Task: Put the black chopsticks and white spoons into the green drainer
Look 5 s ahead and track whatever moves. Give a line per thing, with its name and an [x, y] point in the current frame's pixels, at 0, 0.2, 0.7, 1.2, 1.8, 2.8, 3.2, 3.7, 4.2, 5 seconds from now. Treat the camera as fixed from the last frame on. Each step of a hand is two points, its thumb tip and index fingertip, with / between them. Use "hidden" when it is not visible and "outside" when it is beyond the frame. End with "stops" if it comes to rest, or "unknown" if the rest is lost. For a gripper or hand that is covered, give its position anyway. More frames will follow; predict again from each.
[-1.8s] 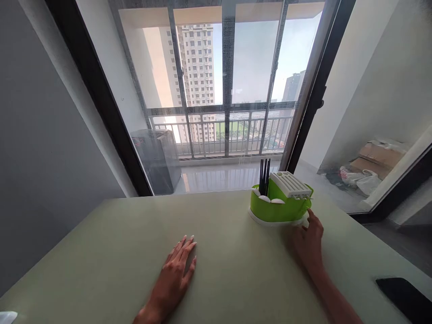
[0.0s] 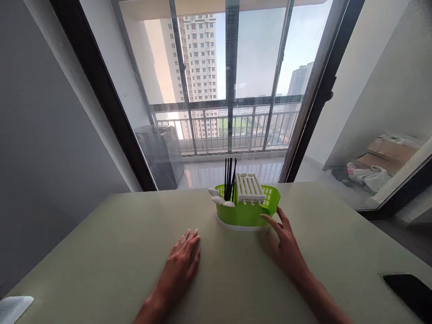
green plastic drainer: [246, 207] [237, 211] [230, 216] stops
bunch of black chopsticks: [229, 182] [229, 182] [229, 182] [229, 182] [229, 182] [156, 195] [99, 289] [94, 319] [131, 249] outside
bunch of white spoons: [219, 199] [219, 199] [219, 199] [219, 199] [219, 199] [219, 199] [219, 199] [219, 199] [219, 199] [215, 232]
left hand: [197, 253]/[202, 237] [197, 253]/[202, 237] [197, 253]/[202, 239] [197, 252]/[201, 239] [197, 188]/[196, 185] [135, 161]/[142, 162] [130, 217]/[134, 217] [139, 235]/[137, 237] [137, 243]/[135, 242] [220, 228]/[216, 211]
right hand: [269, 232]/[261, 216] [262, 236]/[253, 221] [258, 240]/[247, 225] [264, 238]/[256, 218] [262, 240]/[255, 219] [261, 242]/[255, 219] [262, 241]/[268, 216] stops

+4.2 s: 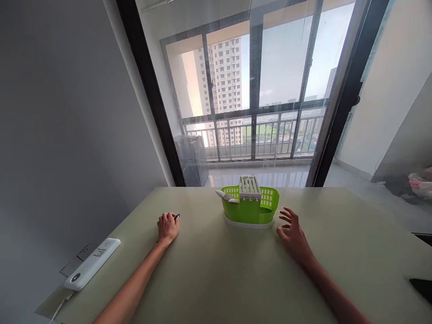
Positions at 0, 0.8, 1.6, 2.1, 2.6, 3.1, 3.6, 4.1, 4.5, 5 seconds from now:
bunch of black chopsticks: [175, 217] [157, 251] stops
bunch of white spoons: [226, 197] [232, 199] [230, 187] [198, 189] [182, 237] [182, 240] [179, 242] [179, 242] [180, 240] [181, 236]
left hand: [177, 217]/[176, 217] [239, 209]/[236, 197] [234, 182]/[227, 184] [195, 169]/[193, 182] [195, 213]/[183, 223] [198, 219]/[184, 227] [197, 225]/[183, 229] [196, 225]/[187, 227] [196, 224]/[187, 223] [206, 201]/[199, 199]
right hand: [277, 226]/[284, 208] [278, 225]/[283, 210] [278, 224]/[279, 212] [278, 225]/[279, 214] [278, 226]/[279, 215] stops

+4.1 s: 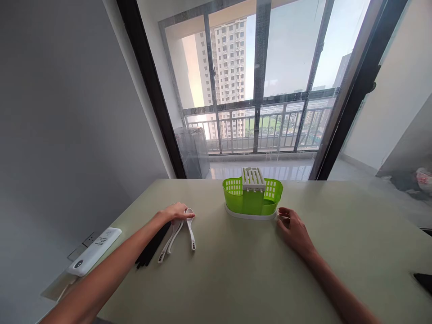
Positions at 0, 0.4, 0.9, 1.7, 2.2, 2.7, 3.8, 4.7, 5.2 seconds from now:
green plastic drainer: [252, 197] [252, 197] [252, 197] [238, 192] [193, 187] [190, 188] stops
left hand: [196, 217]/[186, 219] [195, 216]/[186, 215] [206, 193]/[198, 191] [243, 184]/[244, 175] [188, 179]/[194, 173] [184, 182]/[189, 175] [248, 231]/[245, 238] [250, 237]/[248, 243] [249, 237]/[247, 244]
right hand: [278, 219]/[279, 211] [279, 219]/[279, 211] [278, 219]/[279, 211] [280, 219]/[281, 211] [280, 219]/[281, 212] [280, 220]/[280, 212] [275, 224]/[270, 226] stops

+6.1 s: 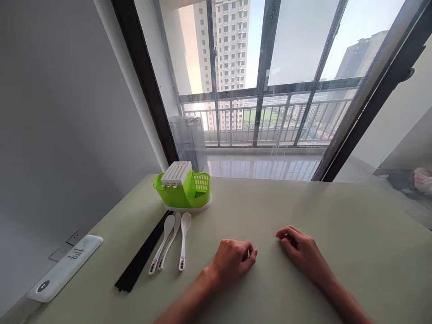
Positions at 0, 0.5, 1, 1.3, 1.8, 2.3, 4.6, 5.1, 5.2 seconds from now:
bunch of black chopsticks: [143, 252] [143, 252] [143, 252] [143, 252] [149, 245] [140, 250] hidden [131, 252] [133, 252]
left hand: [256, 253]/[252, 259] [257, 262]/[252, 265] [160, 231]/[156, 227] [150, 250]/[141, 240] [145, 251]/[142, 245] [134, 258]/[132, 252] unknown

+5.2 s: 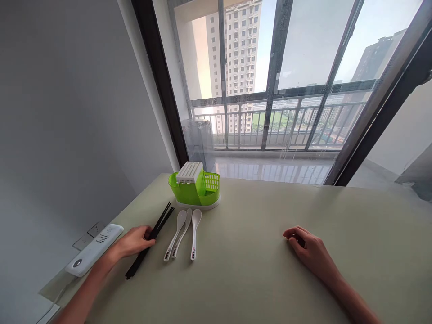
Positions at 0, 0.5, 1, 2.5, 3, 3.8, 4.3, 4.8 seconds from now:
bunch of black chopsticks: [151, 239] [177, 246] [232, 250] [244, 252] [246, 257] [248, 262] [241, 268] [241, 268]
left hand: [155, 241]/[151, 240] [190, 236]/[186, 246] [244, 240]/[236, 251] [245, 258]/[238, 258] [244, 263]/[240, 263] [248, 262]/[243, 260] [246, 269]/[235, 258] [192, 227]/[185, 228]
right hand: [290, 237]/[285, 239] [289, 237]/[285, 239] [290, 236]/[284, 238] [290, 235]/[285, 238] [290, 236]/[283, 235] [281, 243]/[268, 233] [283, 239]/[274, 232] [284, 236]/[276, 231]

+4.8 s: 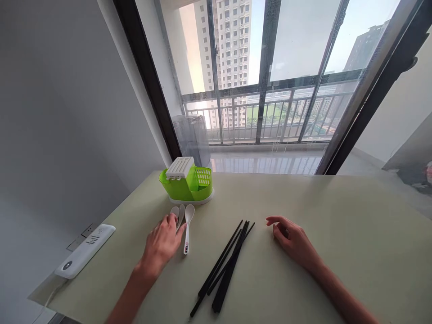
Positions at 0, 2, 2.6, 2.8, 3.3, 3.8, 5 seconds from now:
bunch of white spoons: [182, 221] [211, 229] [309, 241] [302, 235] [301, 229] [305, 235] [304, 273]
left hand: [183, 224]/[177, 225] [209, 228]/[211, 231] [277, 230]/[274, 236] [273, 229]/[272, 234] [273, 231]/[268, 216] [276, 237]/[275, 216] [275, 267]/[276, 249]
right hand: [274, 227]/[267, 222] [271, 226]/[265, 221] [284, 213]/[276, 219] [283, 212]/[272, 215] [283, 212]/[273, 215] [283, 210]/[269, 211] [268, 227]/[262, 224]

